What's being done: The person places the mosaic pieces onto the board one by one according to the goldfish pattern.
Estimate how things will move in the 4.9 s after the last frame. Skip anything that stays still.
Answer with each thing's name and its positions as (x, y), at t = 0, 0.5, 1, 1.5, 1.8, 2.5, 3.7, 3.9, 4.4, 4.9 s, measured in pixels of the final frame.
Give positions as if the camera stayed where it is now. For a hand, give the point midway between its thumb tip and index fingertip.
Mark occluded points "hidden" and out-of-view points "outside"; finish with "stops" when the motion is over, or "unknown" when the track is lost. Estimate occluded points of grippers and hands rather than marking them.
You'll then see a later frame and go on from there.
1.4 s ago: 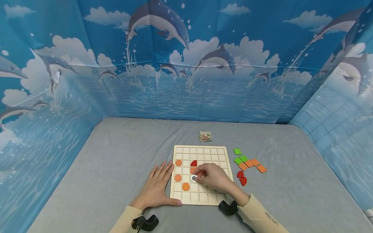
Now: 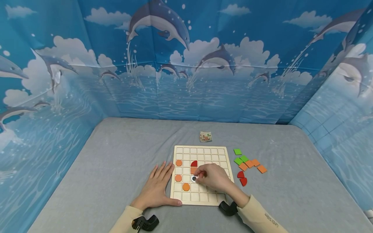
right hand: (202, 179) (207, 179) (227, 170) (244, 167) (247, 168) (250, 169) (256, 173) (256, 173) (256, 173) (247, 169)

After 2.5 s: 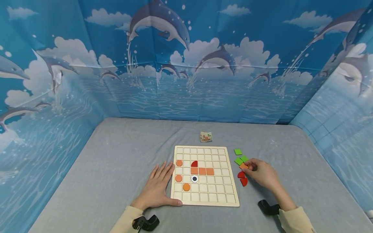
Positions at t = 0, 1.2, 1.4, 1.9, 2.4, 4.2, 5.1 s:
orange square tile: (244, 167) (248, 171) (248, 171) (249, 170) (242, 169) (204, 178) (203, 179)
right hand: (250, 169) (256, 173) (256, 174) (257, 173) (248, 170) (211, 179) (210, 179)

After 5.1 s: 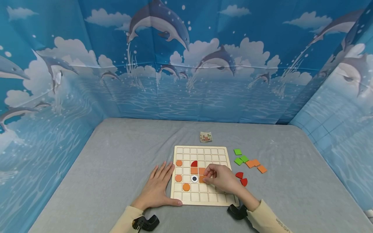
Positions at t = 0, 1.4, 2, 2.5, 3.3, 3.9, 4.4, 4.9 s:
right hand: (210, 179) (210, 178) (210, 179) (211, 181) (224, 174) (253, 165) (265, 167) (266, 169)

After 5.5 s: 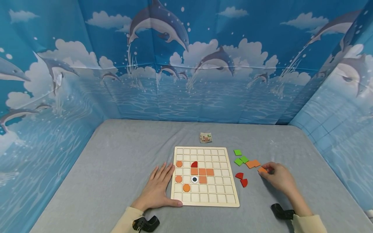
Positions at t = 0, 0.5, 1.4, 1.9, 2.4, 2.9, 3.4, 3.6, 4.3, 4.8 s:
orange square tile: (263, 170) (262, 173) (245, 175) (223, 176) (213, 177) (211, 179) stops
right hand: (268, 172) (268, 175) (251, 175) (230, 175) (220, 178) (218, 179) (217, 178) (218, 178) (221, 178) (238, 171)

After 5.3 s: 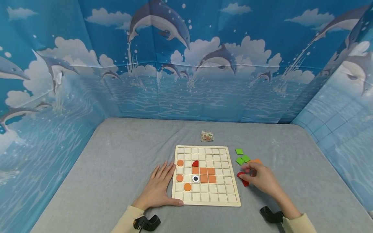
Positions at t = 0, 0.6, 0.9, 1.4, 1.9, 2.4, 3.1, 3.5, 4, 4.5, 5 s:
red quarter-circle tile: (240, 175) (240, 175) (240, 175) (240, 176) (241, 176) (241, 174) (232, 172) (215, 180) (199, 187) stops
right hand: (246, 172) (247, 177) (247, 176) (247, 177) (248, 177) (247, 175) (235, 171) (219, 177) (205, 185) (201, 186) (201, 189)

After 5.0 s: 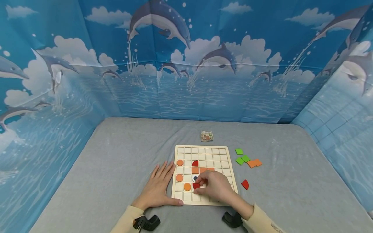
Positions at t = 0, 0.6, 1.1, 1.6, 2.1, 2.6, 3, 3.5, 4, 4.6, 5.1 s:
right hand: (201, 189) (203, 189) (203, 188) (204, 188) (207, 186) (227, 171) (247, 163) (256, 161) (262, 165) (266, 169) (267, 170)

